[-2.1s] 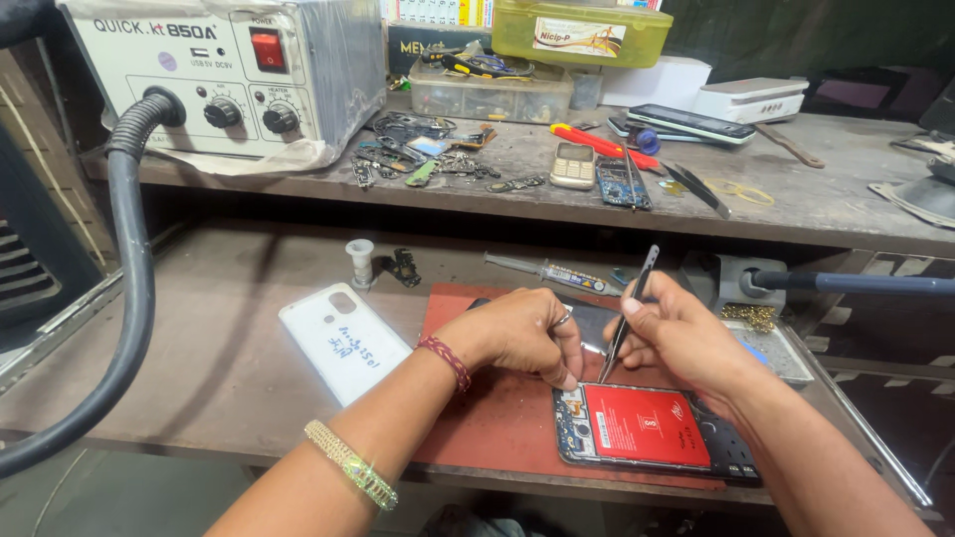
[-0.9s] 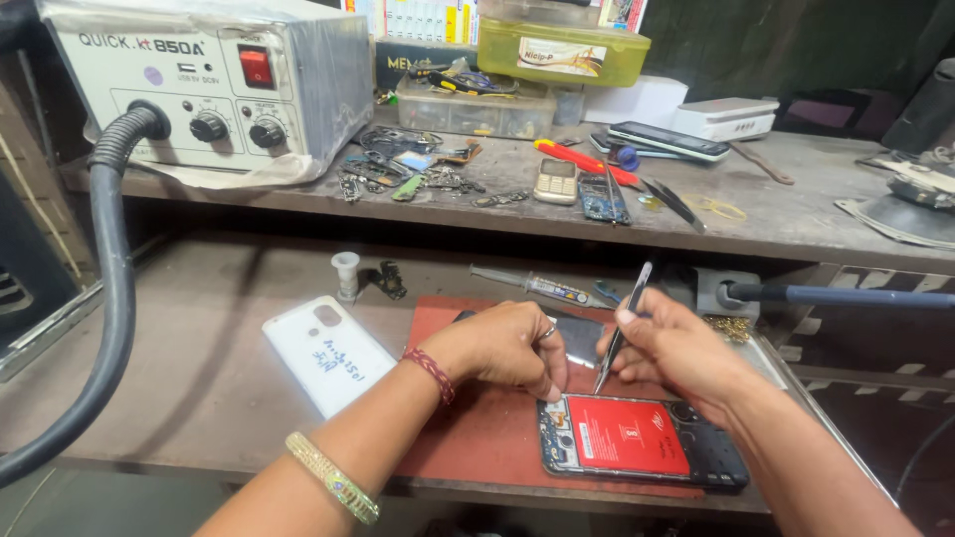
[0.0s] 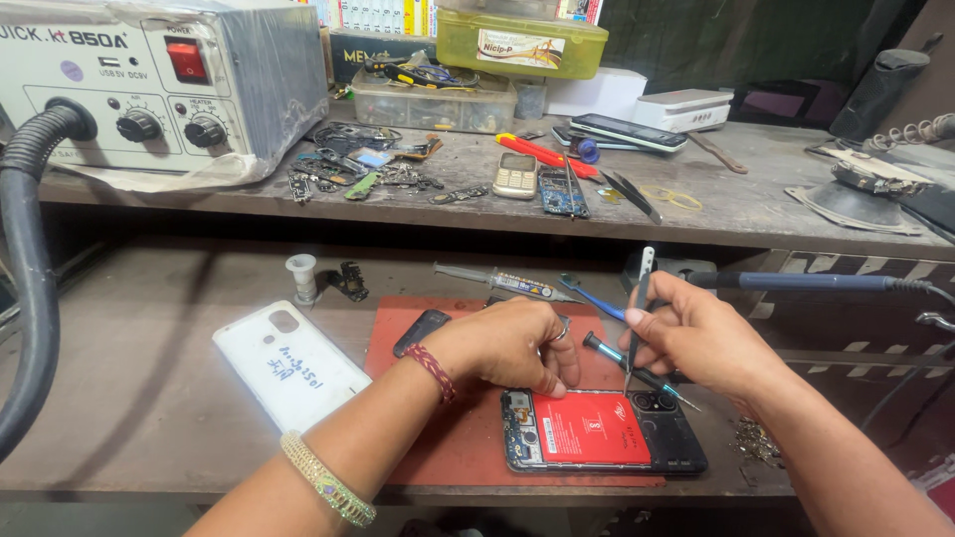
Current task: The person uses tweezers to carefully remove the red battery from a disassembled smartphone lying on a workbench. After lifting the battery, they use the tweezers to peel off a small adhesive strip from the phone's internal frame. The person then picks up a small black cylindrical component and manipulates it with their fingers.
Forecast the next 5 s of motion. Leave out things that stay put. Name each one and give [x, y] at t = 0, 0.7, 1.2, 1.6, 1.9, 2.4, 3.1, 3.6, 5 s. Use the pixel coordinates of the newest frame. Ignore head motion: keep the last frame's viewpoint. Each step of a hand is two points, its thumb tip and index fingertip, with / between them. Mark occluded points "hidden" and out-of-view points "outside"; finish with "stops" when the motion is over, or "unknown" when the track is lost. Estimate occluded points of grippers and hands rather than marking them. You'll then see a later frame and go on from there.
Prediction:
metal tweezers: [639, 315] [658, 318] [651, 321] [648, 321] [651, 322] [655, 325] [650, 335] [682, 307] [672, 313]
opened black smartphone: [603, 433] [596, 427] [600, 429] [601, 431] [600, 429] [603, 435] [602, 434] [604, 424] [539, 404]
left hand: [553, 397]/[566, 380] [571, 402]/[584, 385] [575, 404]/[587, 387] [589, 418]/[595, 392] [602, 458]/[594, 395] [589, 483]/[594, 402] [591, 481]/[598, 389] [597, 472]/[600, 371] [542, 446]/[546, 328]
right hand: [627, 313]/[631, 322] [646, 315]/[658, 323] [635, 317]/[660, 330] [627, 321]/[656, 337] [631, 315]/[655, 332] [631, 334]/[640, 320] [630, 342]/[626, 363] [658, 314]/[654, 337] [656, 317]/[649, 334]

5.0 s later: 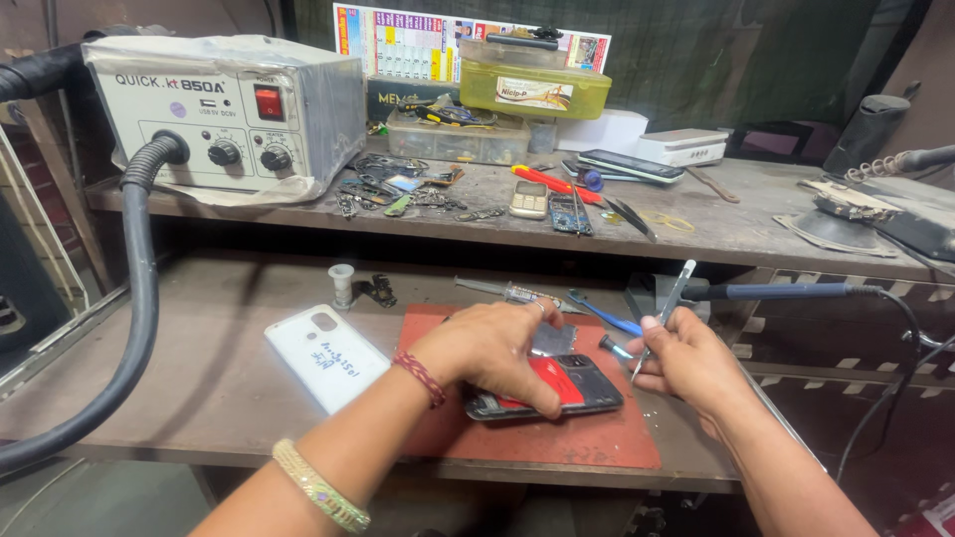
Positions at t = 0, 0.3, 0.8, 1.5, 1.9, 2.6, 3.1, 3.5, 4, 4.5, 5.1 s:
metal tweezers: [662, 318] [667, 318] [672, 333] [660, 338] [676, 339] [683, 351] [695, 351] [685, 350] [682, 350] [656, 337] [657, 336]
opened black smartphone: [545, 388] [570, 393] stops
left hand: [547, 419]/[551, 325] [587, 421]/[568, 329] [563, 386]/[572, 354] [558, 392]/[570, 362] [563, 387]/[575, 357] [558, 392]/[568, 354] stops
right hand: [649, 320]/[642, 337] [653, 318]/[646, 336] [648, 336]/[647, 351] [627, 347]/[644, 360] [631, 347]/[644, 358] [651, 356]/[647, 364] [674, 349]/[661, 359] [661, 351]/[647, 361] [658, 353]/[645, 371] [630, 350]/[632, 362] [631, 349]/[632, 360]

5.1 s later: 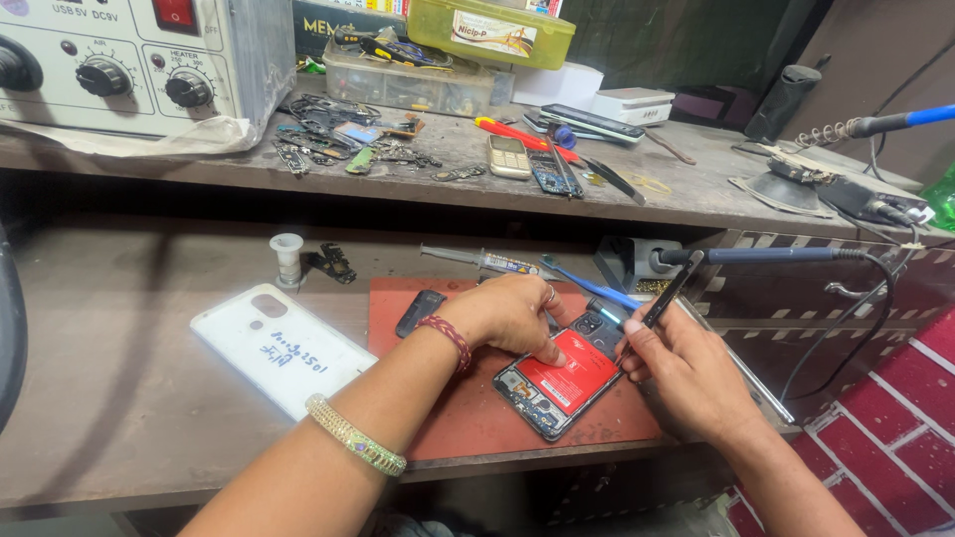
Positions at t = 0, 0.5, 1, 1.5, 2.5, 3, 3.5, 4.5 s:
metal tweezers: [660, 307] [662, 308] [665, 309] [653, 310] [656, 302] [651, 289] [569, 259] [495, 295]
left hand: [555, 369]/[559, 328] [557, 372]/[560, 331] [556, 370]/[561, 324] [553, 370]/[560, 324] [554, 374]/[559, 329] [556, 365]/[570, 329] [546, 312]/[556, 286] [493, 371]/[491, 359]
right hand: [634, 322]/[631, 332] [637, 322]/[631, 332] [643, 323]/[636, 334] [627, 326]/[625, 336] [630, 308]/[616, 321] [623, 309]/[613, 320] [558, 302]/[547, 299] [503, 321]/[486, 326]

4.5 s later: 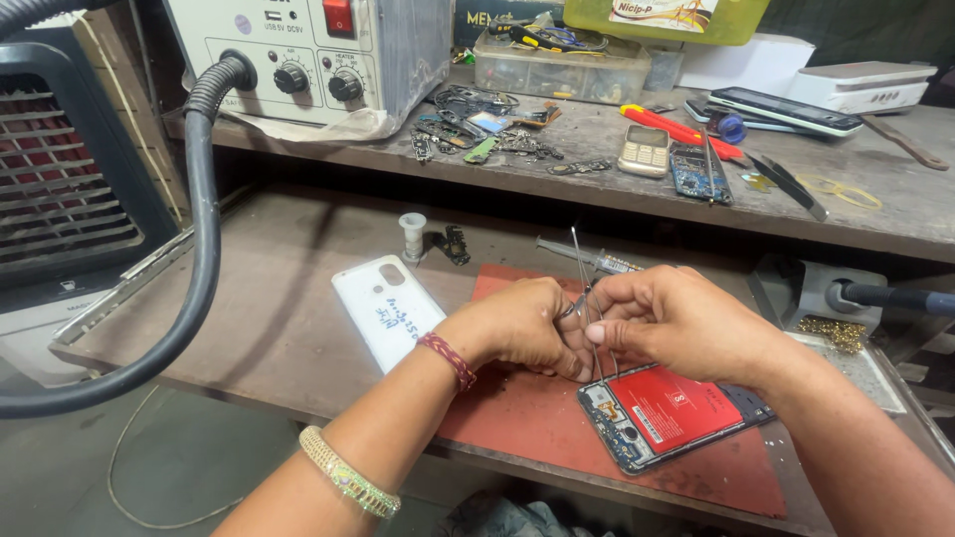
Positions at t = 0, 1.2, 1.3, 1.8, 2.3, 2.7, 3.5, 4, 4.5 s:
metal tweezers: [591, 301] [563, 318] [561, 319] [610, 285] [685, 296] [722, 301] [725, 315] [723, 316] [732, 301]
opened black smartphone: [676, 410] [677, 406] [677, 407] [680, 413] [679, 410] [690, 405] [700, 408] [691, 409] [714, 413]
red phone battery: [673, 406] [673, 406] [673, 406] [673, 406] [673, 406] [673, 406] [684, 391] [669, 391] [686, 376]
left hand: [578, 381]/[580, 368] [586, 386]/[596, 354] [590, 389]/[612, 347] [585, 389]/[592, 381] [603, 405]/[604, 373] [637, 399]/[617, 363] [661, 438]/[646, 351] [642, 441]/[645, 344] [665, 405]/[661, 309]
right hand: [594, 331]/[576, 332] [576, 348]/[545, 316] [576, 349]/[541, 313] [623, 322]/[626, 318] [677, 318]/[681, 319] [716, 313]/[720, 328] [728, 329]/[725, 330] [725, 330]/[722, 331] [734, 317]/[729, 321]

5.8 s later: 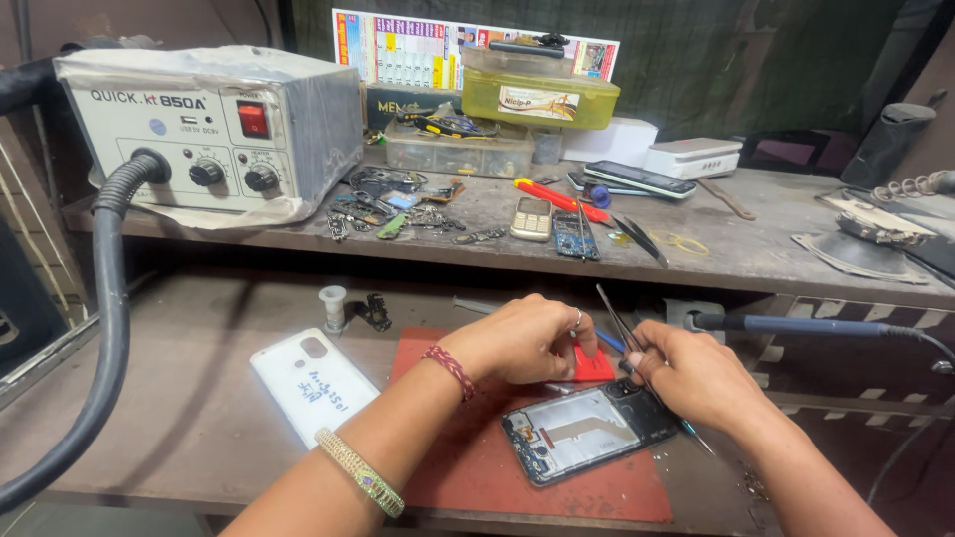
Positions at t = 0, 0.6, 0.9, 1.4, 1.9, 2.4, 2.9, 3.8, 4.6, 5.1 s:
metal tweezers: [625, 340] [624, 362] [626, 342] [638, 347] [642, 343] [646, 352] [641, 358] [629, 338] [625, 328] [601, 315]
opened black smartphone: [588, 428] [557, 447] [553, 447] [550, 446] stops
left hand: [566, 376]/[585, 354] [560, 419]/[572, 406] [561, 414]/[571, 406] [565, 414]/[573, 403] [565, 415]/[570, 404] [560, 412]/[563, 399] [560, 411]/[565, 400] [555, 414]/[560, 403] [564, 402]/[583, 386] [562, 399]/[585, 391]
right hand: [631, 354]/[634, 357] [622, 365]/[622, 384] [626, 357]/[614, 358] [627, 373]/[622, 359] [625, 374]/[623, 360] [628, 374]/[622, 377] [627, 378]/[623, 385] [617, 356]/[613, 370] [615, 350]/[614, 365] [596, 342]/[591, 351]

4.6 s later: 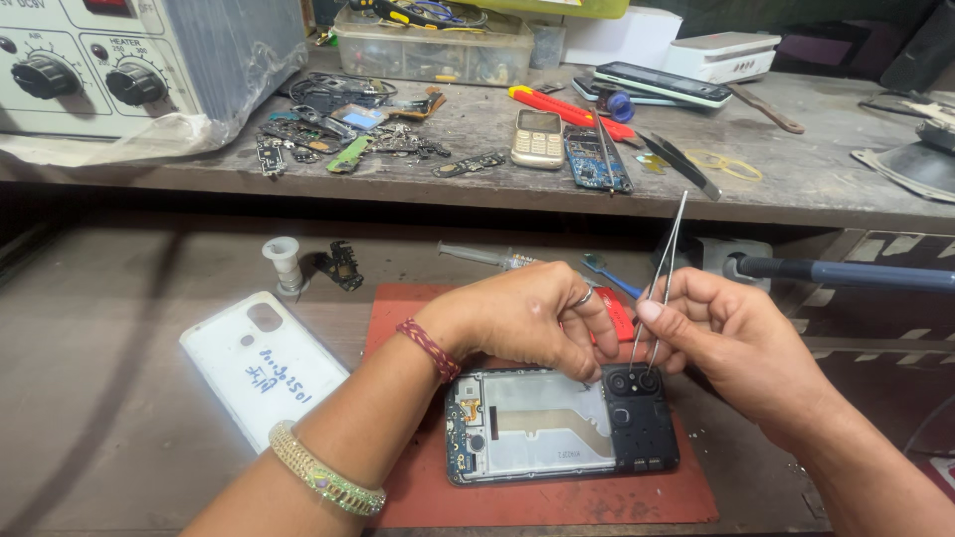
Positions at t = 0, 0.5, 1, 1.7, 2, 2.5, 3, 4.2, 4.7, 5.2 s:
metal tweezers: [660, 280] [630, 266] [614, 270] [600, 280] [595, 294] [588, 319] [590, 326] [584, 320] [610, 296] [596, 298]
left hand: [585, 380]/[606, 357] [580, 374]/[607, 360] [582, 369]/[607, 352] [576, 373]/[604, 359] [573, 386]/[588, 371] [567, 397]/[576, 379] [563, 401]/[575, 381] [573, 394]/[581, 377] [570, 402]/[581, 386] [567, 398]/[566, 381]
right hand: [647, 310]/[643, 326] [624, 301]/[616, 312] [608, 308]/[601, 317] [597, 321]/[588, 328] [594, 337]/[597, 348] [588, 360]/[566, 350] [587, 367]/[570, 362] [585, 359]/[559, 340] [604, 337]/[609, 346] [584, 335]/[585, 336]

